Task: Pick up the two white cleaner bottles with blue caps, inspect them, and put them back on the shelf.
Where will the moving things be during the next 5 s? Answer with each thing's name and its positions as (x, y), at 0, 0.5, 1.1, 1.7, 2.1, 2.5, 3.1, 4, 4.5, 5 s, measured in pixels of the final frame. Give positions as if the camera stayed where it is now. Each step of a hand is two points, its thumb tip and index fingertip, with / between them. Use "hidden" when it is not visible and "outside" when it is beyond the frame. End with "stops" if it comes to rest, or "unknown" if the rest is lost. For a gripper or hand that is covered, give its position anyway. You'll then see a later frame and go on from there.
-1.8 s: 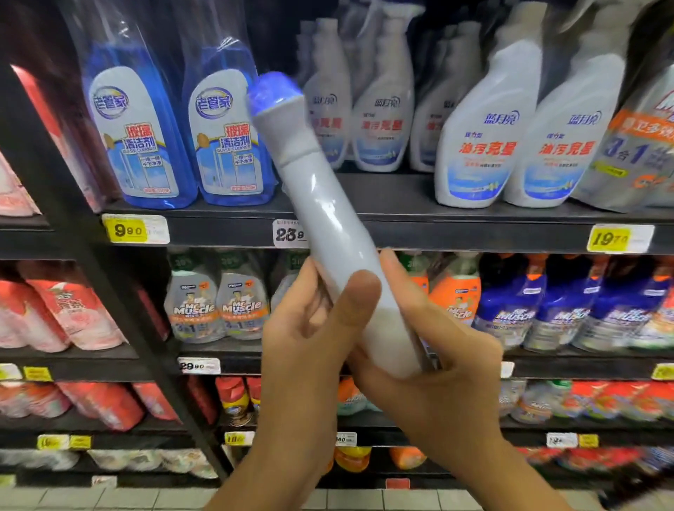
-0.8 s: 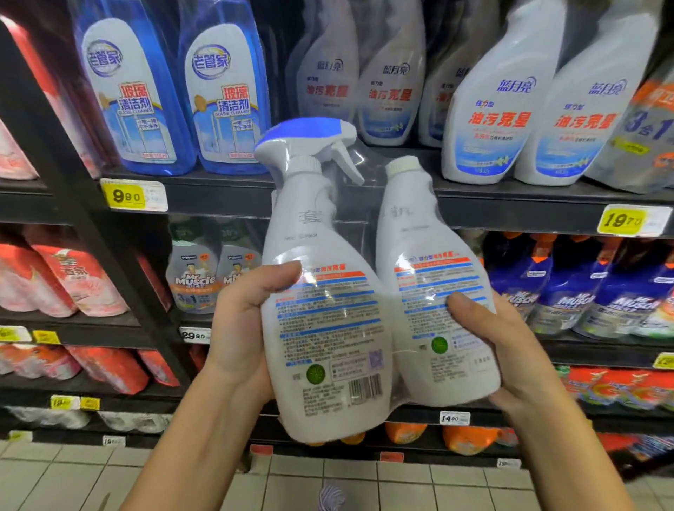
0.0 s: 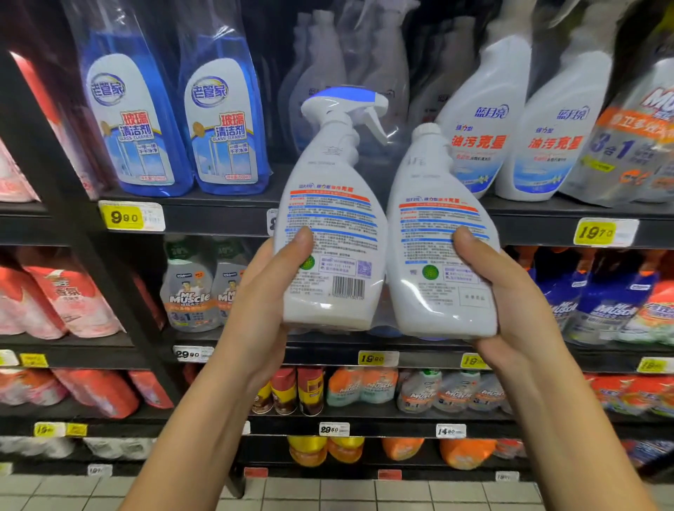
twin pack of white cleaner bottles: (386, 227) (386, 223) (369, 205) (313, 288) (354, 294) (366, 233) (359, 99) stops
left hand: (308, 235)/(322, 225) (304, 241)/(321, 228) (384, 364)/(343, 239) (267, 356)/(308, 286) (276, 303)/(321, 275) (326, 295)/(304, 248) (316, 154)/(298, 129) (319, 163)/(292, 114) (320, 158)/(275, 114) (326, 151)/(269, 112)
right hand: (451, 239)/(430, 226) (460, 242)/(440, 220) (400, 287)/(438, 232) (397, 290)/(422, 212) (420, 303)/(407, 271) (429, 260)/(434, 228) (399, 121)/(416, 106) (384, 151)/(434, 104) (381, 156)/(436, 113) (387, 160)/(437, 125)

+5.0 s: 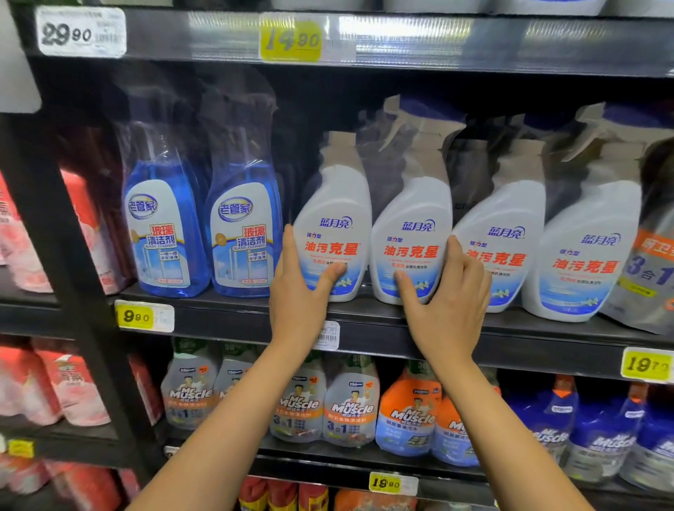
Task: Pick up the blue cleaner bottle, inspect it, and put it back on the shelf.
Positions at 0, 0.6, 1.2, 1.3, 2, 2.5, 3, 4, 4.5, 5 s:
blue glass cleaner spray bottle: (244, 218) (244, 218) (241, 216) (242, 215) (224, 252) (189, 381) (183, 420) (210, 357) (215, 321) (206, 340)
left hand: (340, 261)/(287, 222) (208, 299)/(209, 268) (183, 260)/(124, 218) (183, 260)/(124, 220) (169, 272)/(129, 229) (166, 494)/(206, 402) outside/(204, 429) (162, 414)/(211, 377) (135, 365)/(189, 352) (160, 412)/(210, 365)
right hand: (402, 272)/(454, 240) (390, 276)/(405, 253) (212, 234)/(281, 177) (215, 234)/(280, 182) (210, 248)/(257, 218) (172, 373)/(217, 322) (185, 292)/(248, 264) (255, 272)/(235, 269) (249, 244)/(237, 252) (219, 254)/(240, 214)

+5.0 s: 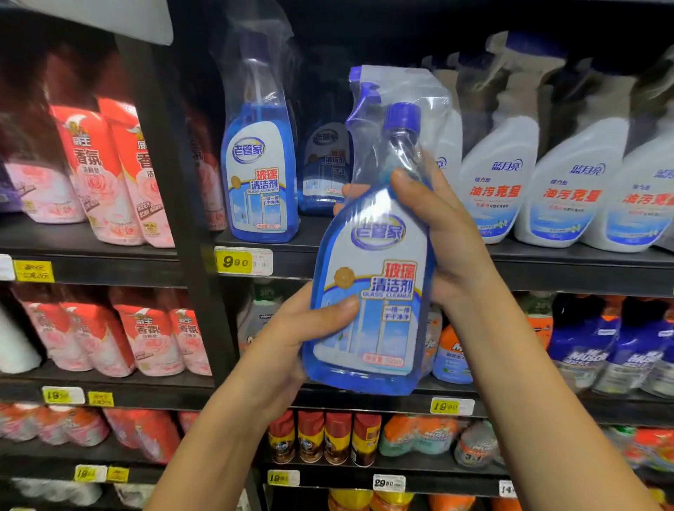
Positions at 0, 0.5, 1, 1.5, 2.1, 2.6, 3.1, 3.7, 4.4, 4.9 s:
blue glass cleaner spray bottle: (375, 258) (377, 292) (370, 291) (386, 306) (331, 263) (350, 275) (350, 286) (333, 294) (313, 335) (341, 324)
left hand: (358, 314)/(377, 280) (322, 260)/(302, 195) (351, 228)/(311, 95) (334, 264)/(326, 203) (352, 378)/(352, 273) (348, 326)/(352, 291) (354, 327)/(351, 296) (336, 351)/(333, 310) (313, 391)/(314, 352) (346, 374)/(344, 336)
right hand: (382, 180)/(378, 148) (357, 279)/(368, 190) (356, 323)/(360, 251) (371, 281)/(407, 208) (365, 166)/(360, 158) (358, 176)/(362, 163) (331, 209)/(365, 163) (376, 168)/(350, 188) (361, 332)/(331, 301) (395, 228)/(380, 211)

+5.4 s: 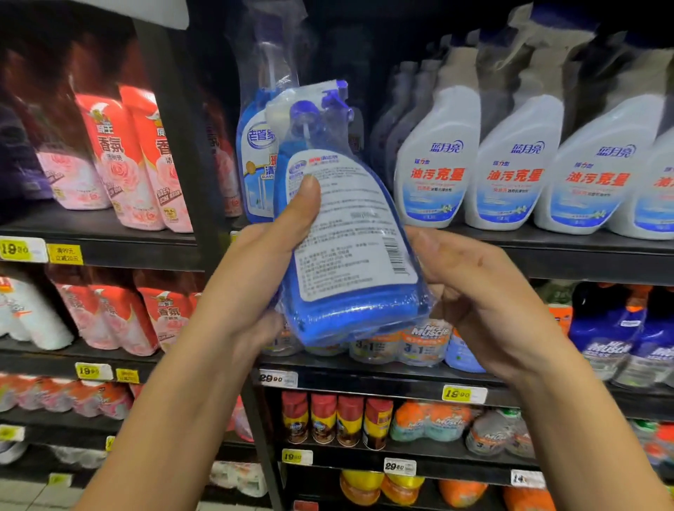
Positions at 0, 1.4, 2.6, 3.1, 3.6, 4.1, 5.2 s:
blue glass cleaner spray bottle: (342, 232) (390, 262) (386, 237) (387, 272) (354, 173) (359, 141) (357, 145)
blue glass cleaner spray bottle: (258, 137) (258, 137) (258, 137) (258, 137) (258, 137) (258, 137) (272, 143)
left hand: (323, 195)/(355, 212) (347, 213)/(370, 233) (369, 257)/(354, 193) (377, 255)/(354, 200) (357, 164)/(334, 129) (355, 124)/(339, 95) (304, 198)/(236, 146)
right hand: (405, 248)/(370, 244) (439, 234)/(389, 249) (372, 364)/(372, 267) (397, 321)/(341, 296) (364, 222)/(386, 197) (367, 179)/(381, 171) (341, 196)/(389, 162)

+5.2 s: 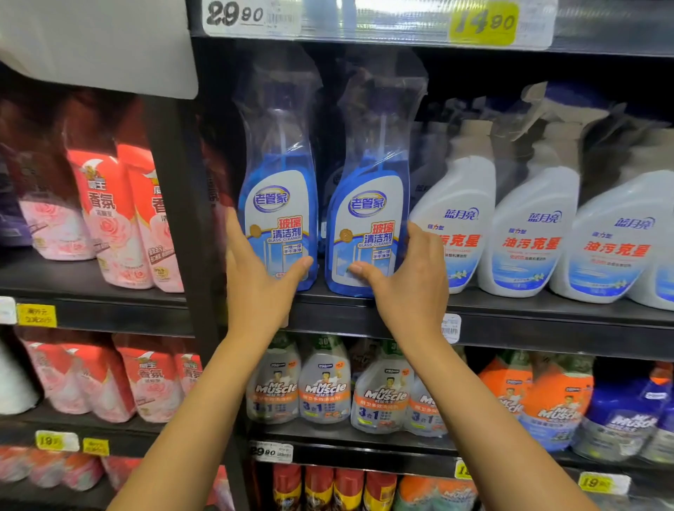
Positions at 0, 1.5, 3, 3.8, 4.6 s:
blue glass cleaner spray bottle: (369, 211) (369, 192) stops
blue glass cleaner spray bottle: (278, 208) (322, 344) (376, 432) (368, 432) (410, 352)
left hand: (310, 261)/(238, 207) (352, 417)/(322, 340) outside/(366, 426) outside/(361, 423) (373, 460)/(353, 338)
right hand: (350, 260)/(401, 225) (362, 423)/(352, 357) (411, 261)/(401, 298) (401, 285)/(391, 320) (396, 287)/(384, 260)

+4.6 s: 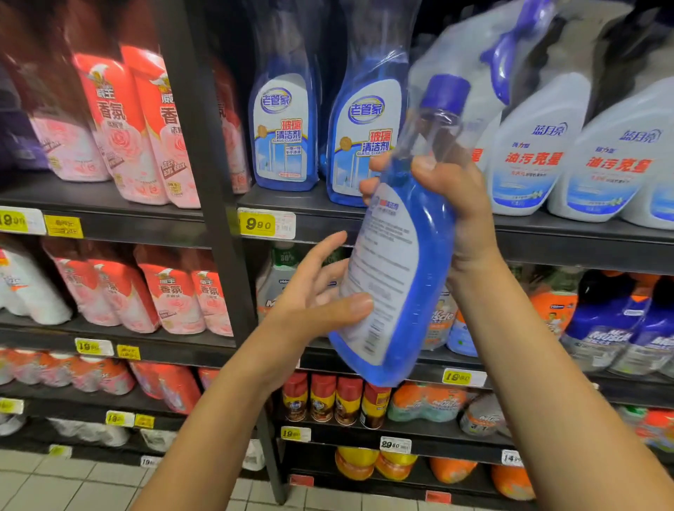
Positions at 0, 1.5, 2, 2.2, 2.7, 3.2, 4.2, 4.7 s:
blue glass cleaner spray bottle: (405, 237) (392, 216) (421, 170) (416, 164) (385, 228) (376, 227) (371, 256) (368, 269)
left hand: (369, 315)/(355, 235) (379, 229)/(411, 212) (352, 104)/(435, 129) (350, 101)/(433, 133) (371, 273)/(399, 244) (382, 308)/(347, 227) unknown
right hand: (395, 171)/(386, 154) (375, 118)/(361, 122) unknown

